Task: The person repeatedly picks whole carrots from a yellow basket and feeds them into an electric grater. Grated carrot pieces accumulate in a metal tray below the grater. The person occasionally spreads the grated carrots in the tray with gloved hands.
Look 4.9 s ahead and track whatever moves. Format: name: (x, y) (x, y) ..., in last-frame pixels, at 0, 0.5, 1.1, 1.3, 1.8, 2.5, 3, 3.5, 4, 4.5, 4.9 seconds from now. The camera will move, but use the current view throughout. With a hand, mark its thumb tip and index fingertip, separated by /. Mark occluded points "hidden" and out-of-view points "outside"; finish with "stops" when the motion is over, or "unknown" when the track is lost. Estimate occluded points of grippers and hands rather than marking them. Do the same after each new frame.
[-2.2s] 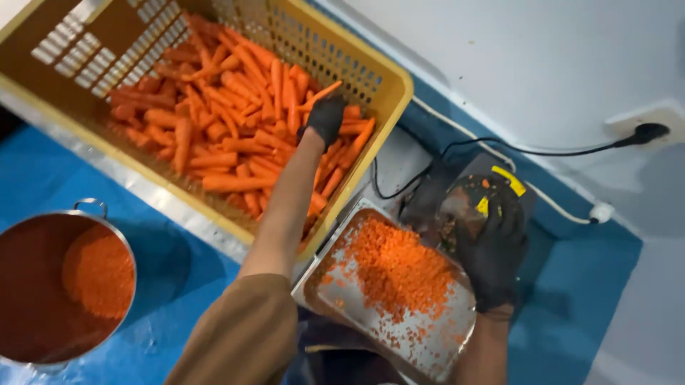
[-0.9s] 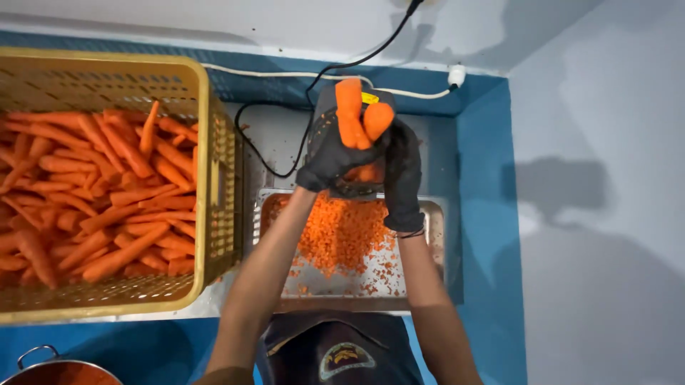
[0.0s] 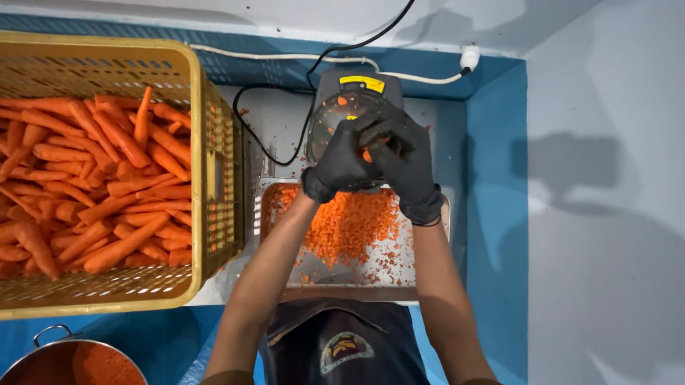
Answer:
bunch of whole carrots: (371, 152) (363, 142) (372, 155) (372, 157) (372, 163) (361, 158) (354, 159) stops
pile of grated carrot: (345, 224) (345, 224) (345, 224) (345, 224) (345, 224) (345, 224) (335, 222) (339, 229) (335, 229) (331, 235) (333, 239)
left hand: (389, 163)/(399, 124) (376, 160)/(378, 132) (366, 140)/(373, 130) (364, 142)/(370, 134) (369, 146)/(373, 136) (316, 170)/(317, 157) (361, 208)/(360, 192) (330, 207)/(322, 188) (334, 262)/(339, 249) (372, 215)/(369, 197) (397, 239)/(405, 227)
right hand: (373, 145)/(366, 136) (379, 132)/(356, 117) (377, 136)/(358, 120) (373, 141)/(354, 125) (374, 144)/(357, 134) (367, 147)/(353, 142) (363, 151)/(348, 140) (361, 152)/(344, 134) stops

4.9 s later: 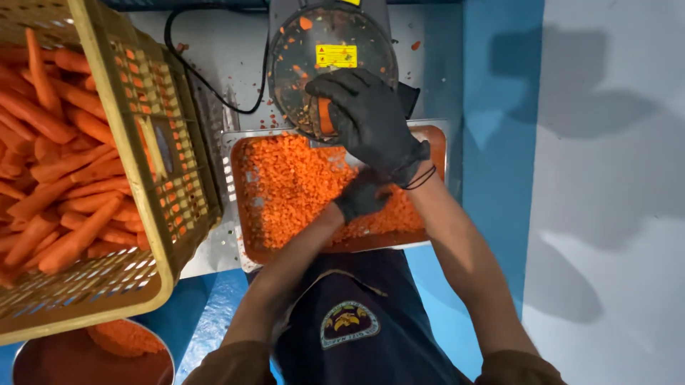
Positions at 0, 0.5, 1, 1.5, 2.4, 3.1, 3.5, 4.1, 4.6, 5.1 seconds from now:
bunch of whole carrots: (326, 114) (325, 117) (339, 111) (338, 111) (335, 100) (334, 108) (323, 104) (311, 110) hidden hidden
pile of grated carrot: (319, 192) (323, 192) (342, 198) (338, 196) (330, 191) (346, 193) (341, 188) (327, 209) stops
left hand: (388, 189)/(396, 176) (381, 170)/(383, 148) (304, 182)/(295, 174) (289, 176)/(281, 167) (391, 181)/(398, 167) (319, 186)/(304, 157) (305, 227)/(289, 197) (280, 178)/(285, 164) (72, 61)/(62, 77) (71, 64)/outside
right hand: (331, 109)/(312, 86) (330, 110)/(312, 87) (325, 108)/(325, 71) (323, 108)/(325, 74) (321, 99)/(323, 62) (312, 108)/(320, 45) (305, 110)/(304, 50) (289, 110)/(291, 38) (294, 108)/(291, 37) (275, 112)/(276, 55)

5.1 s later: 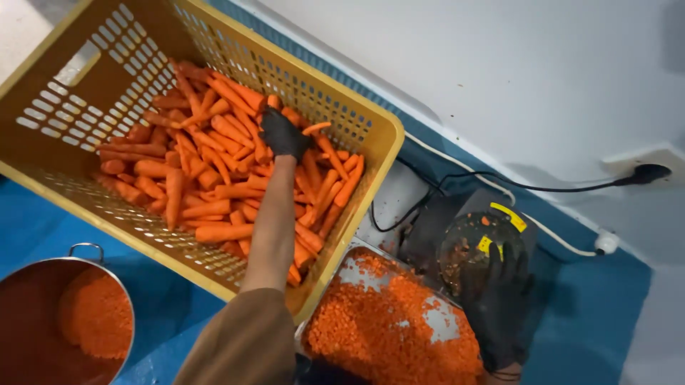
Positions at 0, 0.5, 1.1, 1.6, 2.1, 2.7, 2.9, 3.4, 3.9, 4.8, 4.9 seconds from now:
bunch of whole carrots: (276, 110) (285, 115) (433, 144) (531, 286) (522, 302) (505, 309) hidden hidden hidden hidden hidden
whole carrot: hidden hidden hidden hidden (577, 332) (545, 319) (543, 326) (538, 322) (537, 325) hidden hidden
left hand: (313, 129)/(266, 103) (303, 135)/(290, 129) (458, 144)/(457, 129) (536, 316)/(548, 288) (532, 325)/(538, 294) (526, 326)/(528, 310) (523, 320)/(519, 314) (508, 310)/(519, 298) (507, 306)/(518, 297) (501, 309)/(510, 290) (498, 304)/(508, 289)
right hand: (464, 270)/(494, 244) (469, 268)/(495, 243) (539, 296)/(540, 267) (525, 311)/(561, 288) (574, 337)/(575, 316) (554, 326)/(535, 302) (562, 334)/(530, 312) (565, 328)/(535, 313) (569, 326)/(545, 318) (516, 309)/(520, 286) (514, 308)/(517, 285)

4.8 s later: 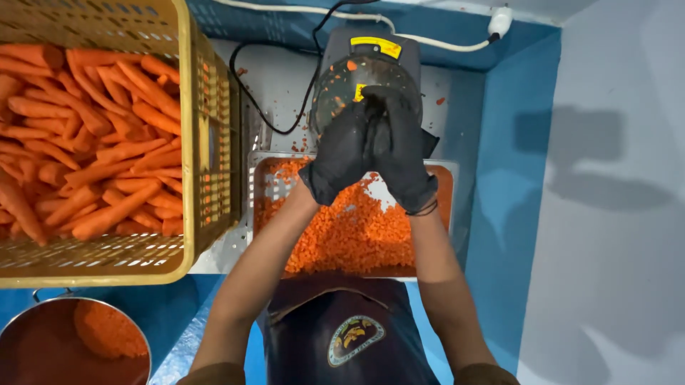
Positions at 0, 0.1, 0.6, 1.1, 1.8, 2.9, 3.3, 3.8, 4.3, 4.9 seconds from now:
bunch of whole carrots: hidden hidden hidden hidden hidden (203, 154) (167, 122) (285, 65) (370, 99) hidden
left hand: (381, 131)/(383, 106) (377, 127)/(382, 106) (385, 147)/(383, 102) (389, 154)/(381, 93) (274, 134)/(257, 95) (185, 167)/(191, 152) (147, 155)/(145, 138) (336, 128)/(336, 88) (391, 143)/(389, 77) (383, 150)/(374, 98)
right hand: (382, 122)/(372, 94) (383, 122)/(372, 95) (385, 126)/(386, 81) (383, 126)/(389, 86) (313, 134)/(312, 82) (319, 120)/(313, 75) (310, 120)/(310, 78) (411, 91)/(399, 59) (357, 123)/(388, 58) (333, 106)/(344, 66)

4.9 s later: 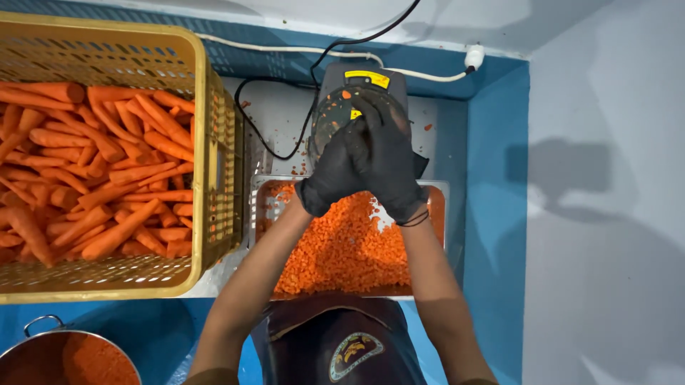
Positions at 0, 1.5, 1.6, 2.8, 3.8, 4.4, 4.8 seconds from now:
bunch of whole carrots: hidden (359, 127) (332, 101) (280, 102) hidden hidden hidden
left hand: (389, 172)/(380, 126) (364, 160)/(354, 129) (368, 164)/(361, 126) (287, 108)/(273, 96) (378, 167)/(383, 132) (365, 181)/(357, 117) (358, 181)/(355, 141)
right hand: (347, 132)/(356, 98) (381, 139)/(372, 130) (378, 141)/(370, 127) (338, 144)/(358, 100) (375, 124)/(376, 99) (347, 134)/(362, 99) (334, 136)/(357, 85)

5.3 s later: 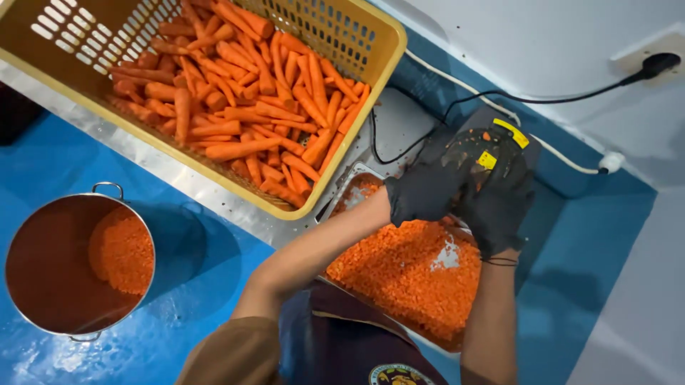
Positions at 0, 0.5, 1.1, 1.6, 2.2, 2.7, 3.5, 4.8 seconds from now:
bunch of whole carrots: hidden hidden (311, 98) (314, 108) (515, 133) (521, 153) (528, 183) (504, 196)
left hand: (451, 204)/(473, 181) (360, 84)/(364, 63) (314, 105)/(317, 102) (301, 116)/(301, 102) (511, 172)/(523, 127) (532, 191)/(543, 163) (527, 209)/(539, 172) (388, 200)/(397, 197)
right hand: (461, 177)/(507, 145) (467, 167)/(496, 146) (469, 160)/(484, 148) (473, 160)/(487, 149) (518, 175)/(523, 151) (515, 184)/(537, 166) (526, 191)/(545, 164) (497, 183)/(511, 167)

